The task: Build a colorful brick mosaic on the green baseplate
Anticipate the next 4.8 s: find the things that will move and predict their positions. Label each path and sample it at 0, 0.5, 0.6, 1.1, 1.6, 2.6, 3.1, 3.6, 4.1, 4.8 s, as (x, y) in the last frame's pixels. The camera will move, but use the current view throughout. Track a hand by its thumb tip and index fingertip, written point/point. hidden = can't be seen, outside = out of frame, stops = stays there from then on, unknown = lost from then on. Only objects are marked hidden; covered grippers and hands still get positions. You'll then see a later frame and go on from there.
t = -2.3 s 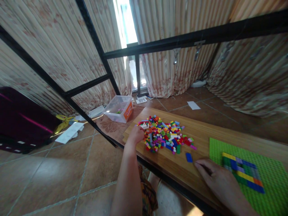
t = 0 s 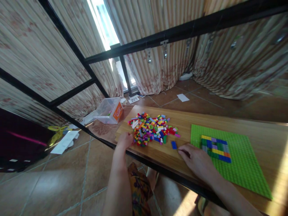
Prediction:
yellow rectangular brick: hidden hidden hidden (168, 129) (183, 136) (187, 135) (187, 135) stops
right hand: (181, 150)/(178, 153) (180, 150)/(177, 152) (180, 150)/(177, 152) (182, 138)/(180, 135) (187, 137)/(185, 136) (210, 147)/(207, 145) (210, 147)/(207, 146) (210, 148)/(207, 150) (210, 147)/(207, 149) (215, 144)/(212, 145)

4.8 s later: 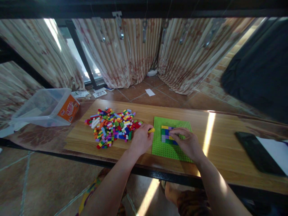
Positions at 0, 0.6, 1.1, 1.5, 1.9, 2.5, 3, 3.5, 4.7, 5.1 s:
yellow rectangular brick: (152, 130) (157, 131) (154, 129) (154, 131) (149, 133) (145, 135) (143, 134) stops
left hand: (151, 133)/(154, 131) (157, 133)/(160, 129) (155, 133)/(158, 127) (154, 134)/(157, 131) (148, 131)/(152, 131) (138, 127)/(140, 130) (123, 126)/(127, 127) (125, 124)/(129, 125) (132, 125)/(135, 126) (127, 124)/(130, 126)
right hand: (171, 134)/(169, 135) (159, 130)/(158, 128) (157, 129)/(155, 127) (154, 132)/(152, 128) (149, 132)/(148, 129) (145, 137)/(143, 132) (145, 136)/(141, 131) (151, 133)/(146, 128) (167, 135)/(169, 130) (169, 134)/(169, 130)

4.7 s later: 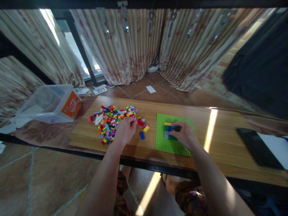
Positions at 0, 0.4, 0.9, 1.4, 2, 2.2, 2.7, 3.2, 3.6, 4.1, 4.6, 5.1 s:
left hand: (135, 122)/(138, 123) (131, 121)/(133, 123) (129, 124)/(133, 123) (137, 125)/(140, 120) (136, 125)/(141, 127) (134, 125)/(139, 125) (137, 119)/(139, 117) (138, 120)/(139, 118) (151, 124)/(153, 122) (158, 125)/(157, 126) (150, 123)/(151, 124) (148, 123)/(151, 122)
right hand: (170, 131)/(171, 127) (171, 130)/(172, 127) (156, 130)/(154, 130) (150, 133)/(146, 128) (148, 133)/(144, 133) (149, 133)/(146, 135) (150, 132)/(147, 134) (152, 132)/(148, 134) (155, 125)/(154, 123) (157, 124)/(155, 123) (153, 129)/(150, 130) (152, 126)/(150, 124)

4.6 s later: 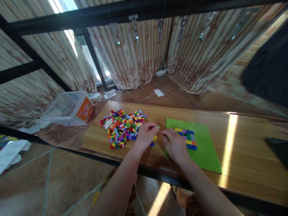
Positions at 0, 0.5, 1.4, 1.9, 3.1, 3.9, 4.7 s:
left hand: (159, 128)/(160, 129) (157, 128)/(160, 127) (166, 132)/(170, 134) (166, 133)/(170, 134) (166, 134)/(170, 135) (167, 136)/(171, 137) (152, 125)/(152, 122)
right hand: (163, 134)/(159, 135) (162, 132)/(160, 129) (189, 127)/(187, 127) (185, 131)/(183, 132) (184, 131)/(184, 131) (184, 132)/(182, 132) (185, 127)/(182, 127)

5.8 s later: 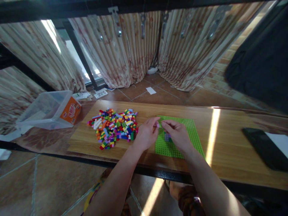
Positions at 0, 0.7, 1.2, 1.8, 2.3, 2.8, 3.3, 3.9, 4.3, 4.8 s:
left hand: (157, 128)/(160, 119) (163, 127)/(160, 127) (139, 123)/(143, 124) (141, 125)/(143, 126) stops
right hand: (162, 123)/(161, 124) (161, 127)/(160, 127) (177, 123)/(175, 122) (174, 130)/(173, 129) (176, 131)/(174, 131) (175, 131)/(174, 130) (175, 130)/(174, 129) (177, 130)/(174, 130) (174, 130)/(173, 131) (175, 129)/(174, 130)

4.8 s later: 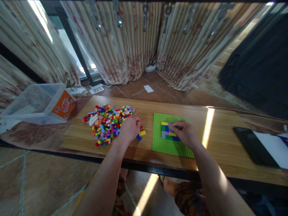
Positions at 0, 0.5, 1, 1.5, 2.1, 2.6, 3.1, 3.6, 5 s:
yellow rectangular brick: (142, 133) (142, 133) (142, 133) (142, 133) (142, 133) (143, 132) (174, 120) (168, 121) (183, 121)
left hand: (138, 123)/(140, 123) (139, 123)/(140, 123) (139, 123)/(140, 123) (139, 124)/(140, 124) (130, 120)/(134, 119) (132, 121)/(136, 122) (141, 123)/(144, 124) (156, 130)/(158, 118) (163, 137)/(167, 119)
right hand: (171, 127)/(170, 128) (172, 127)/(172, 127) (172, 127)/(172, 127) (172, 126)/(172, 126) (157, 130)/(154, 127) (145, 134)/(142, 132) (174, 121)/(174, 121) (168, 122)/(167, 121) (185, 124)/(182, 122)

